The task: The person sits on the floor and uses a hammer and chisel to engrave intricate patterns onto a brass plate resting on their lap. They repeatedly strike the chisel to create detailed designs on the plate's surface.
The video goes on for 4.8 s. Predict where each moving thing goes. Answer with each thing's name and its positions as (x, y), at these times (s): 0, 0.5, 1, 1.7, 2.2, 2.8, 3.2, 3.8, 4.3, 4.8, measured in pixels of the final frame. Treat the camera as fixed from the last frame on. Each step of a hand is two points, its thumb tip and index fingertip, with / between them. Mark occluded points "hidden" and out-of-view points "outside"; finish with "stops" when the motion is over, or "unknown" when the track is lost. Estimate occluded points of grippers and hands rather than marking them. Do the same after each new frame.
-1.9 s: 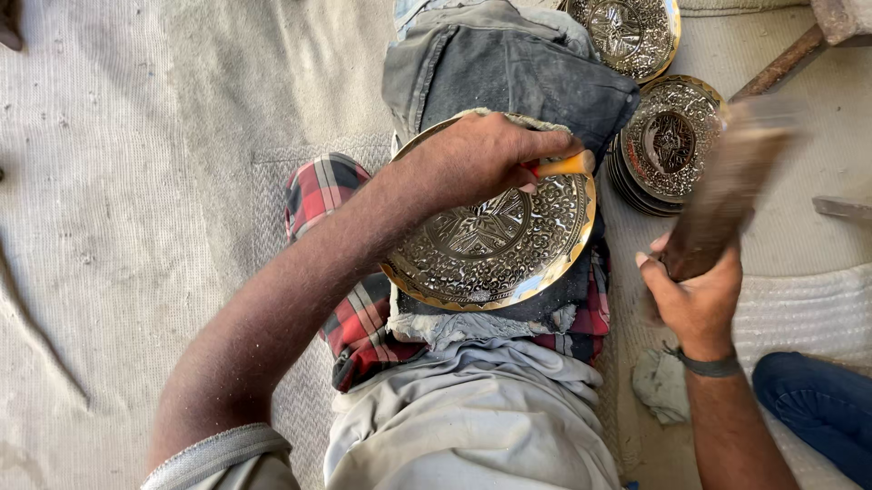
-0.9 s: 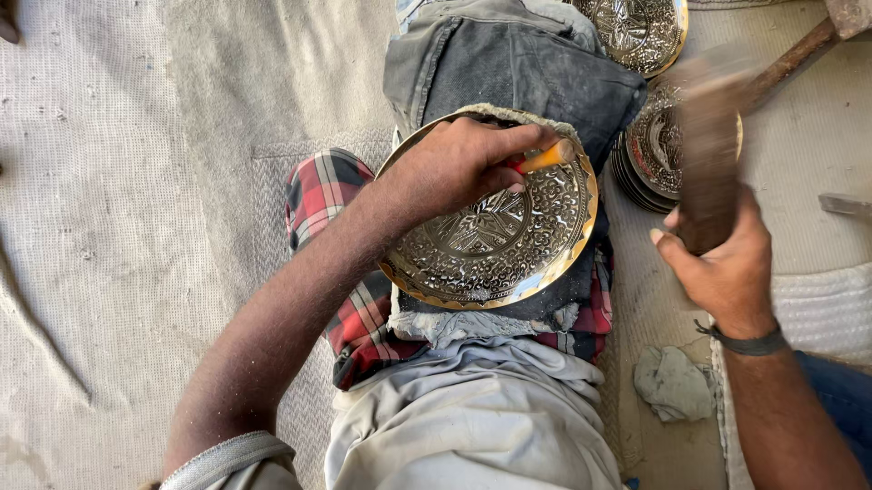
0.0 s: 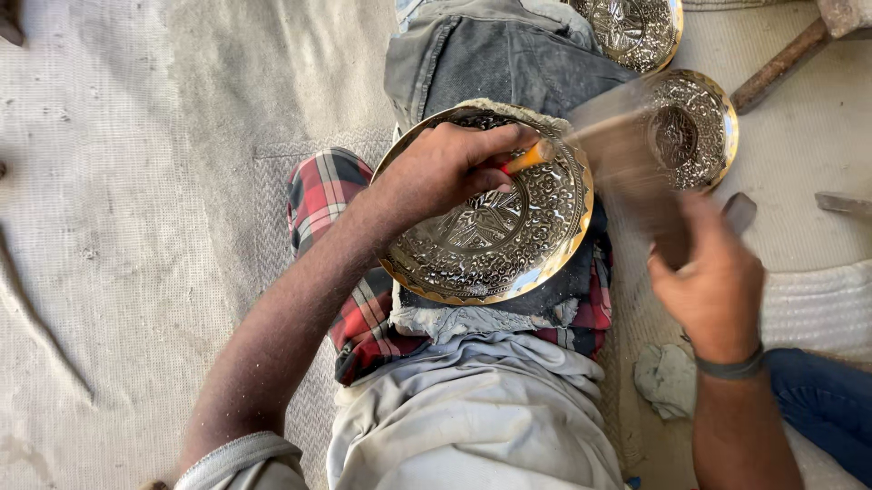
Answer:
orange-handled chisel: (525, 159) (542, 148) (561, 160) (556, 165) (551, 169) (545, 175) (534, 175) (523, 176) (515, 172) (386, 51)
wooden block mallet: (640, 184) (631, 218) (710, 189) (651, 201) (695, 212) (715, 204) (716, 194) (680, 184) (740, 183) (616, 277)
left hand: (513, 185)/(531, 135) (536, 181)/(562, 124) (544, 180)/(577, 134) (537, 186)/(578, 142) (527, 194)/(571, 149) (525, 199)/(569, 157) (518, 195)/(559, 156) (512, 201)/(549, 153) (500, 198)/(531, 156) (403, 73)/(388, 14)
right hand: (657, 242)/(691, 188) (621, 272)/(655, 226) (654, 231)/(699, 197) (629, 251)/(665, 212) (628, 245)/(667, 218) (623, 241)/(660, 225) (624, 241)/(664, 209) (625, 227)/(661, 193) (640, 231)/(687, 196) (618, 293)/(628, 266)

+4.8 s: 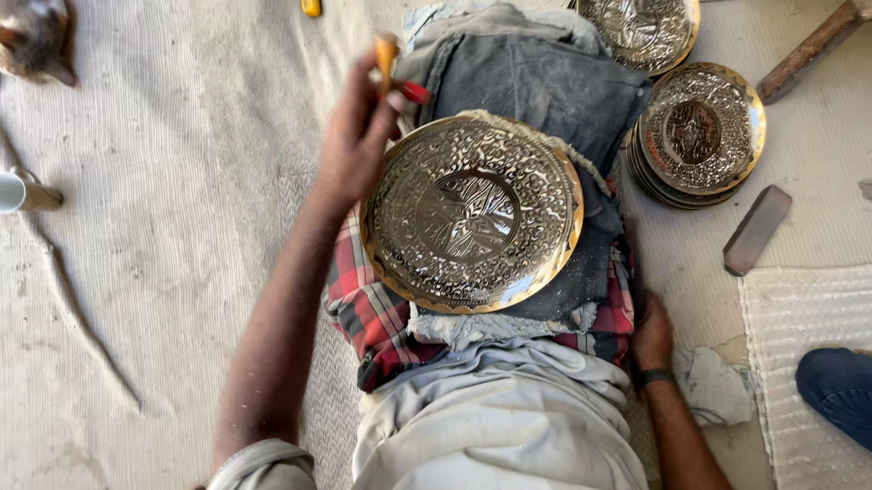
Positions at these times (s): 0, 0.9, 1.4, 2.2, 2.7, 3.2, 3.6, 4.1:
orange-handled chisel: (387, 68) (505, 37) (459, 176) (518, 147) stops
wooden block mallet: (636, 279) (632, 275) (629, 273) (820, 144) (697, 115) (652, 145) (651, 138) (652, 134)
large engraved brass plate: (471, 214) (505, 216) (503, 208) stops
left hand: (404, 88)/(387, 33) (491, 74)/(490, 23) (482, 200)/(467, 159) (521, 177)/(519, 123) (523, 174)/(519, 118) stops
right hand: (639, 296)/(648, 268) (566, 147)/(585, 139) (635, 284)/(647, 268) (717, 187)/(762, 150) (712, 192)/(733, 129) (713, 188)/(733, 122) (719, 184)/(739, 126) (700, 202)/(723, 130)

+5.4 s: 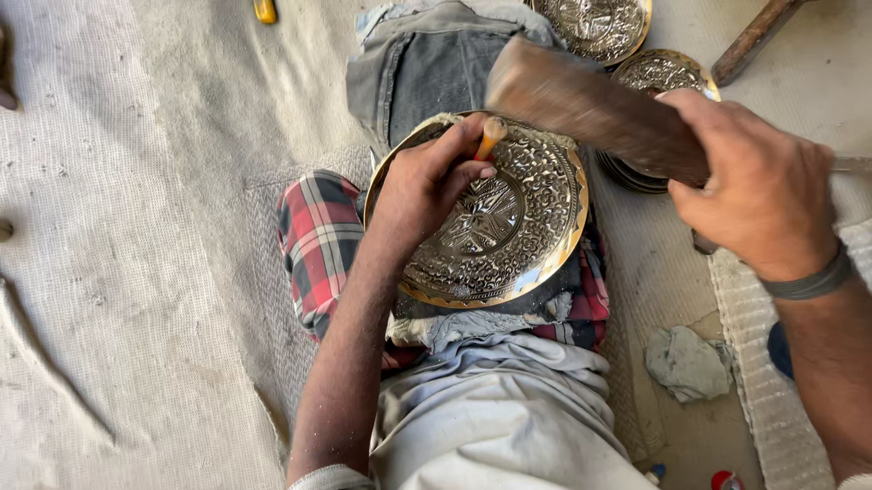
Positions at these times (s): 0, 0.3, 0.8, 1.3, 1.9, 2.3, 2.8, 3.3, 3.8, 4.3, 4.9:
orange-handled chisel: (486, 143) (487, 142) (490, 135) (486, 140) (487, 137) (487, 129) (484, 136) (488, 133) (488, 137) (504, 141) (506, 142)
wooden block mallet: (613, 116) (678, 97) (618, 119) (641, 114) (610, 114) (614, 113) (612, 122) (621, 117) (633, 130) (611, 176) (655, 139)
left hand: (495, 164)/(488, 108) (495, 165)/(487, 109) (491, 166)/(488, 107) (487, 169)/(486, 109) (492, 161)/(488, 103) (491, 158)/(488, 98) (490, 160)/(486, 103) (490, 163)/(488, 105) (486, 164)/(491, 109) (501, 172)/(509, 116) (504, 175)/(509, 118)
right hand: (676, 168)/(689, 97) (666, 170)/(693, 102) (678, 182)/(686, 109) (675, 200)/(679, 127) (670, 164)/(692, 101) (673, 174)/(691, 106) (659, 177)/(678, 118) (663, 175)/(682, 123) (660, 197)/(686, 132) (634, 233)/(658, 177) (658, 215)/(682, 158)

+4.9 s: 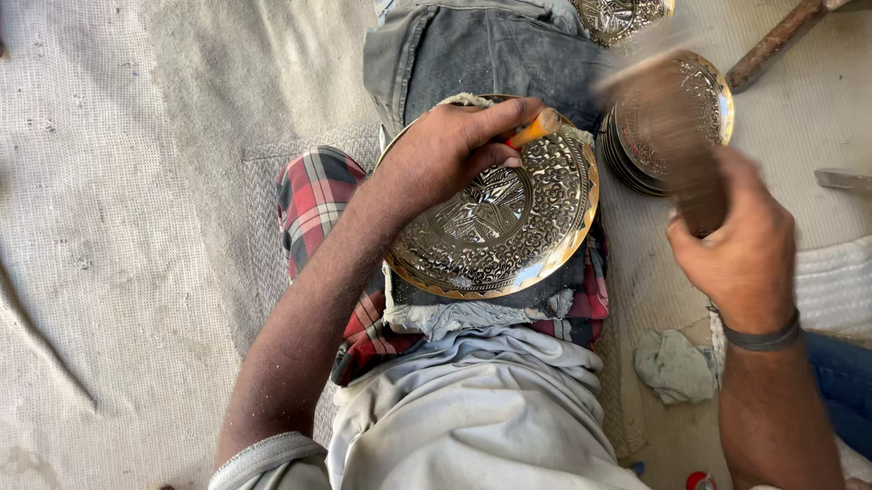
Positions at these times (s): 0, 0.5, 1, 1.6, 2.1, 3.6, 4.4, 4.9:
orange-handled chisel: (530, 132) (529, 134) (531, 133) (523, 126) (453, 153) (470, 153) (472, 152) (468, 144)
wooden block mallet: (677, 143) (673, 145) (645, 154) (744, 138) (668, 166) (600, 123) (600, 122) (615, 84)
left hand: (525, 165)/(536, 107) (523, 162)/(539, 103) (524, 162)/(543, 102) (519, 158)/(531, 98) (475, 178)/(443, 134) (477, 169)/(460, 118) stops
right hand: (671, 219)/(703, 163) (664, 214)/(706, 165) (668, 219)/(706, 157) (660, 215)/(702, 159) (601, 237)/(634, 200) (681, 174)/(656, 76) (681, 160)/(666, 70) (677, 146)/(688, 52)

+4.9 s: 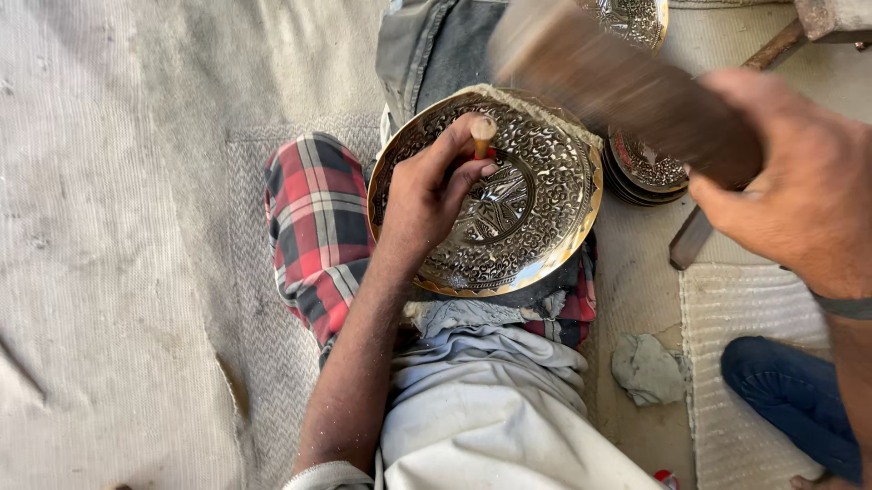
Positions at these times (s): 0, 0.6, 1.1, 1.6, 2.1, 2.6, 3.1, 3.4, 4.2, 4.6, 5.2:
orange-handled chisel: (482, 142) (483, 145) (484, 135) (482, 144) (484, 137) (486, 130) (485, 127) (483, 134) (485, 129) stops
wooden block mallet: (640, 95) (619, 118) (653, 90) (608, 120) (620, 106) (667, 81) (695, 66) (661, 75) (666, 77) (635, 101) (663, 96)
left hand: (490, 166)/(484, 117) (492, 167)/(483, 111) (487, 165)/(480, 108) (488, 163)/(477, 107) (491, 161)/(482, 103) (492, 161)/(482, 102) (490, 160)/(478, 97) (490, 160)/(478, 103) (489, 156)/(480, 92) (490, 159)/(486, 97) (490, 159)/(488, 96)
right hand: (689, 159)/(716, 73) (690, 175)/(695, 98) (688, 187)/(692, 100) (697, 162)/(717, 98) (696, 165)/(705, 84) (692, 171)/(703, 79) (689, 142)/(735, 65) (680, 140)/(706, 103) (677, 151)/(714, 99) (683, 155)/(703, 106) (686, 192)/(695, 105)

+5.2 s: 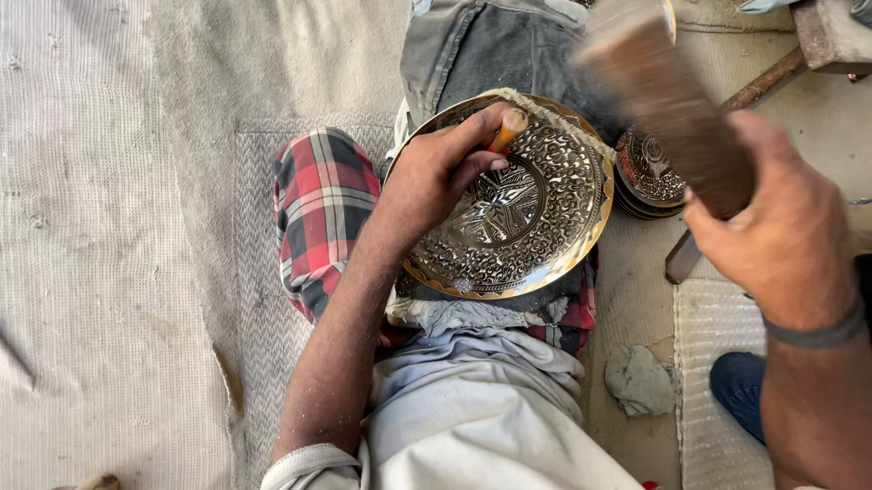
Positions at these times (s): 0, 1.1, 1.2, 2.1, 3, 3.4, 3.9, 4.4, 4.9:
wooden block mallet: (677, 116) (644, 129) (674, 116) (660, 122) (774, 104) (653, 124) (673, 136) (771, 112) (759, 120)
right hand: (693, 209)/(708, 126) (672, 186)/(706, 114) (676, 198)/(696, 132) (675, 191)/(704, 130) (673, 171)/(717, 122) (677, 190)/(707, 127) (670, 191)/(708, 146) (679, 180)/(728, 132) (670, 191)/(729, 132)

